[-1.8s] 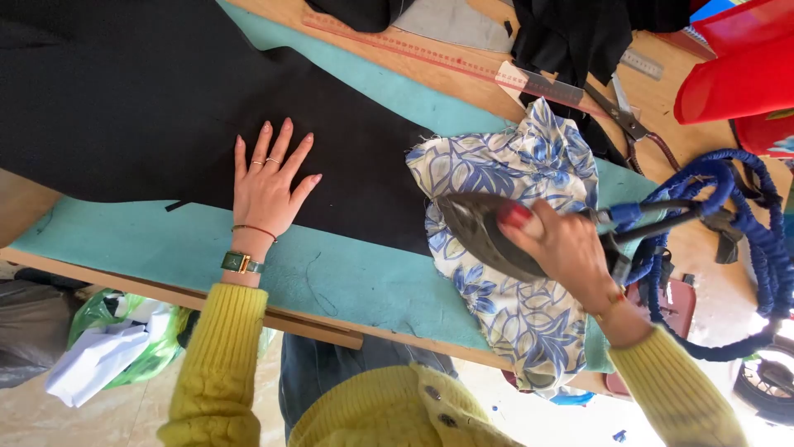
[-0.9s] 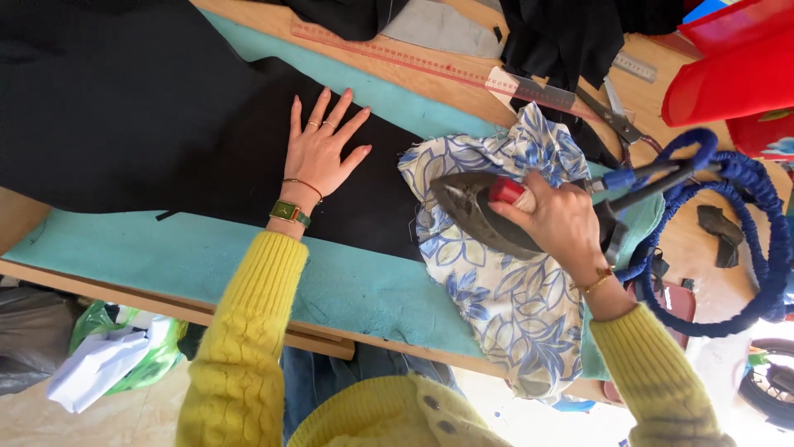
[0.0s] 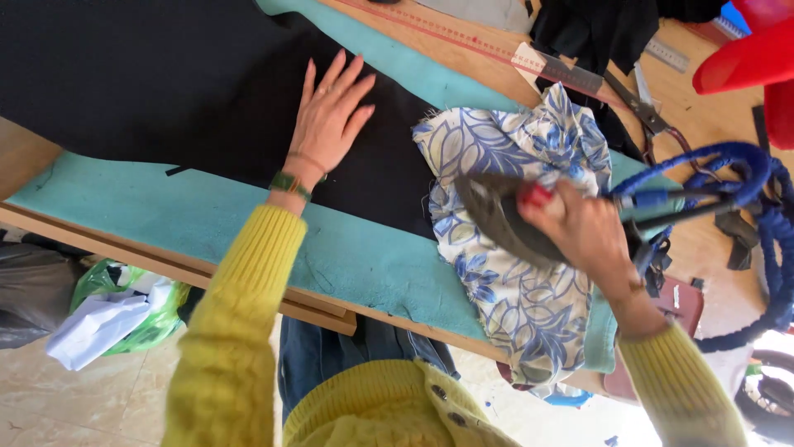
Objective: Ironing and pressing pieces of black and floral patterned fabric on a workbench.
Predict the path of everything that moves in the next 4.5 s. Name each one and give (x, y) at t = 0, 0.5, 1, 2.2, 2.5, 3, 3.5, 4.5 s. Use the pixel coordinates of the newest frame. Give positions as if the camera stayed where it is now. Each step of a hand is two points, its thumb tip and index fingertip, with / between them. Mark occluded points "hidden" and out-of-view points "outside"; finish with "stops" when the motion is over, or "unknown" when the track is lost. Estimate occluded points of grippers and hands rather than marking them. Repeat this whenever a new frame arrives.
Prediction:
steam iron with red handle and blue hose: (527, 220) (392, 227) (365, 224) (530, 232) (492, 220) (343, 140) (321, 165) (447, 215)
blue and white floral cloth: (519, 242) (519, 242) (519, 242) (481, 199) (387, 171) (380, 177) stops
left hand: (370, 104)/(374, 79) (232, 180)/(219, 138) (201, 167)/(193, 133) (391, 111)/(388, 124) (237, 91)/(238, 95) (192, 138)/(166, 143) (166, 140)/(164, 145) (166, 152)/(163, 179)
right hand: (524, 210)/(552, 192) (365, 234)/(402, 215) (338, 227)/(374, 200) (528, 230)/(564, 210) (489, 218)/(521, 193) (315, 141)/(358, 114) (299, 172)/(336, 136) (441, 229)/(476, 192)

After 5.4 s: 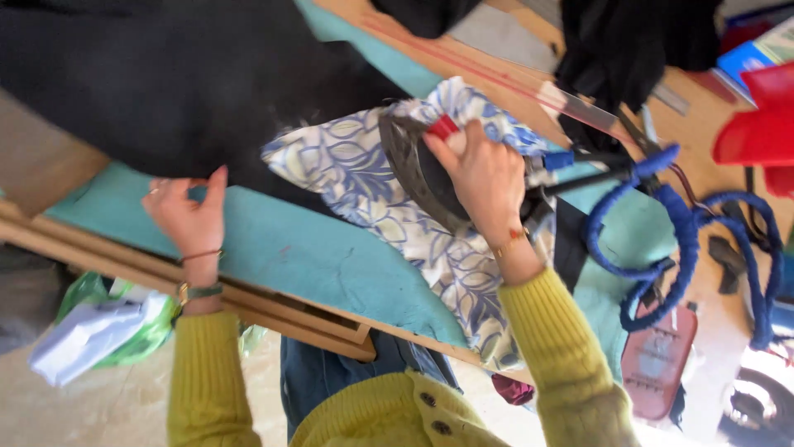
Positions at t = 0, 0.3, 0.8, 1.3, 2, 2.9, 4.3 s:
steam iron with red handle and blue hose: (440, 171) (489, 178) (521, 176) (424, 200) (368, 178) (307, 207) (516, 217)
left hand: (222, 171)/(205, 186) (211, 167)/(200, 188) (215, 170)/(206, 186) (202, 168)/(201, 194) (200, 171)/(207, 183) (192, 170)/(202, 185) (242, 209)/(222, 209)
right hand: (426, 144)/(470, 146) (469, 145)/(506, 151) (507, 150)/(540, 156) (404, 197)/(447, 176) (357, 178)/(397, 142) (295, 205)/(328, 165) (497, 189)/(519, 195)

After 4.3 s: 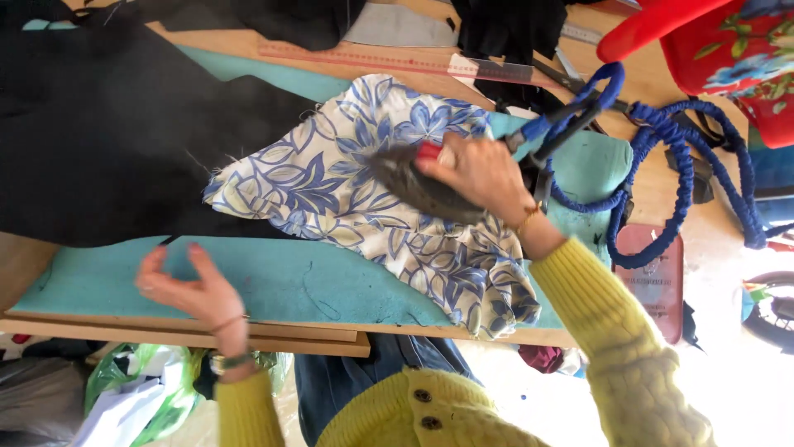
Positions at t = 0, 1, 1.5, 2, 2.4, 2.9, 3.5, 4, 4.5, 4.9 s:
steam iron with red handle and blue hose: (437, 180) (699, 322) (682, 321) (661, 304) (670, 288) (662, 290) (684, 286) (684, 286) (676, 289) (697, 268)
blue and white floral cloth: (372, 205) (406, 166) (582, 63) (493, 87) (483, 78) (513, 67) (500, 273) (486, 257) (479, 251) (461, 244)
left hand: (189, 248)/(168, 252) (476, 180)/(478, 184) (611, 25)/(580, 50) (420, 121)/(413, 118) (455, 172)/(459, 143) (471, 122)/(456, 133) (506, 398)/(486, 393) (432, 195)/(443, 186) (439, 245)/(441, 228) (431, 244)/(431, 231)
right hand: (420, 161)/(450, 161) (720, 285)/(732, 306) (707, 293)/(718, 320) (680, 276)/(696, 298) (688, 261)/(702, 288) (683, 264)/(695, 286) (521, 313)/(514, 305) (615, 220)/(609, 215) (673, 285)/(699, 285) (737, 256)/(736, 261)

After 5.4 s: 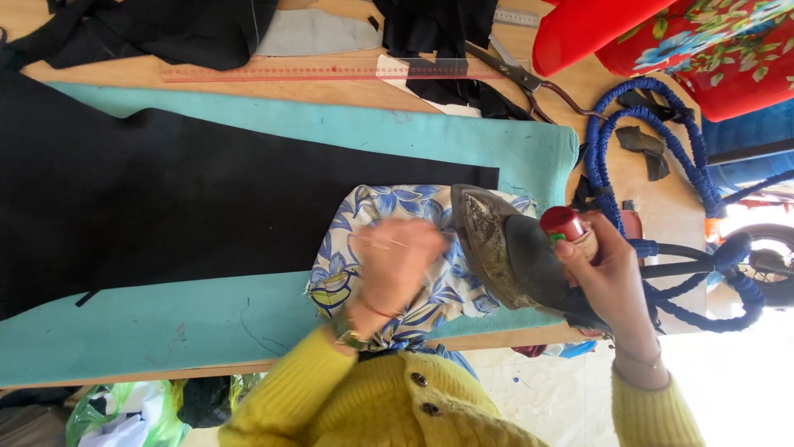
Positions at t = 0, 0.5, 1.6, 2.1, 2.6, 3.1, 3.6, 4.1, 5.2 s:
steam iron with red handle and blue hose: (531, 255) (454, 213) (456, 197) (510, 198) (515, 191) (474, 231) (449, 191) (507, 198) (511, 195)
left hand: (432, 236)/(443, 238) (305, 218)/(291, 207) (321, 201)/(302, 166) (318, 198)/(296, 163) (297, 199)/(270, 166) (297, 200)/(269, 167) (298, 202)/(271, 168) (295, 157)/(276, 121) (282, 146)/(266, 111)
right hand: (558, 242)/(563, 235) (444, 215)/(474, 200) (435, 201)/(475, 194) (507, 179)/(537, 191) (517, 160)/(543, 180) (455, 248)/(489, 239) (424, 189)/(463, 183) (504, 172)/(535, 190) (513, 161)/(544, 175)

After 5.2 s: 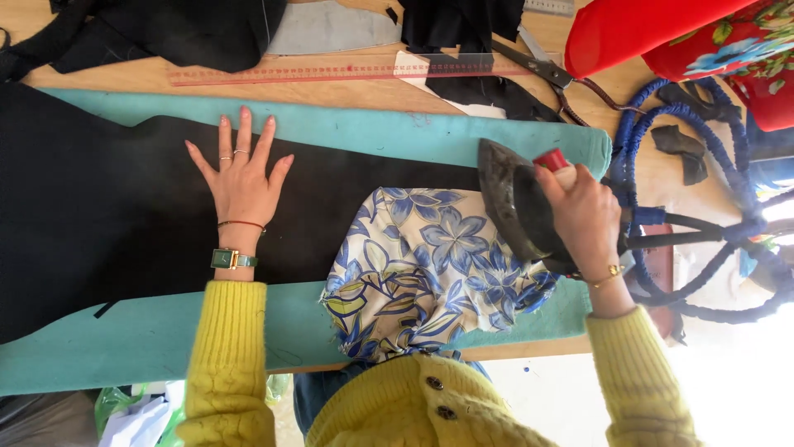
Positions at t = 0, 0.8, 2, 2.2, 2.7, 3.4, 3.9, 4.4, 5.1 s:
steam iron with red handle and blue hose: (533, 209) (491, 230) (680, 349) (704, 340) (653, 315) stops
blue and white floral cloth: (428, 267) (428, 267) (444, 272) (454, 264) (464, 34) stops
left hand: (291, 155)/(273, 118) (311, 169)/(290, 131) (374, 237)/(367, 233) (425, 197)/(419, 191) (518, 58)/(508, 31) (329, 235)/(315, 197) (199, 225)/(164, 211) (116, 280)/(113, 279) (245, 235)/(218, 198)
right hand: (537, 170)/(570, 184) (484, 238)/(516, 217) (684, 333)/(706, 328) (703, 328)/(740, 325) (675, 297)/(697, 320) (503, 228)/(519, 191) (526, 230)/(531, 219) (521, 226)/(531, 220) (517, 208)/(519, 226)

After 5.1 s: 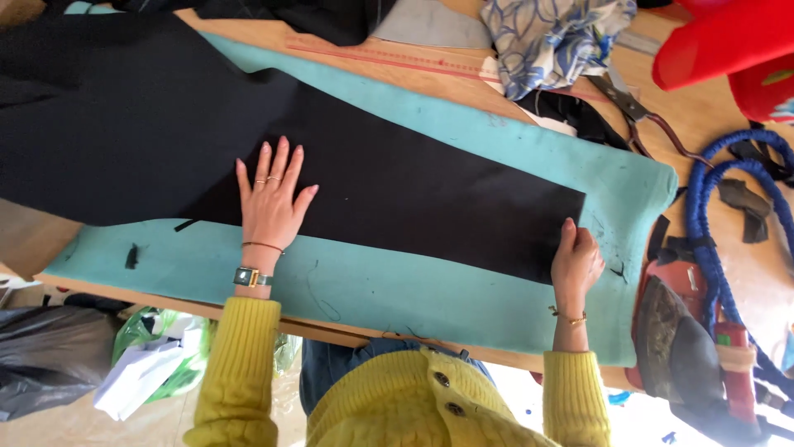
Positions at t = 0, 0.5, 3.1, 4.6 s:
black trousers: (254, 147) (258, 148) (280, 130) (318, 176)
left hand: (316, 186)/(302, 148) (309, 190)/(291, 151) outside (273, 158)/(259, 115)
right hand: (570, 223)/(567, 242) (569, 222)/(575, 240) (698, 105)/(684, 130) (490, 196)/(504, 161)

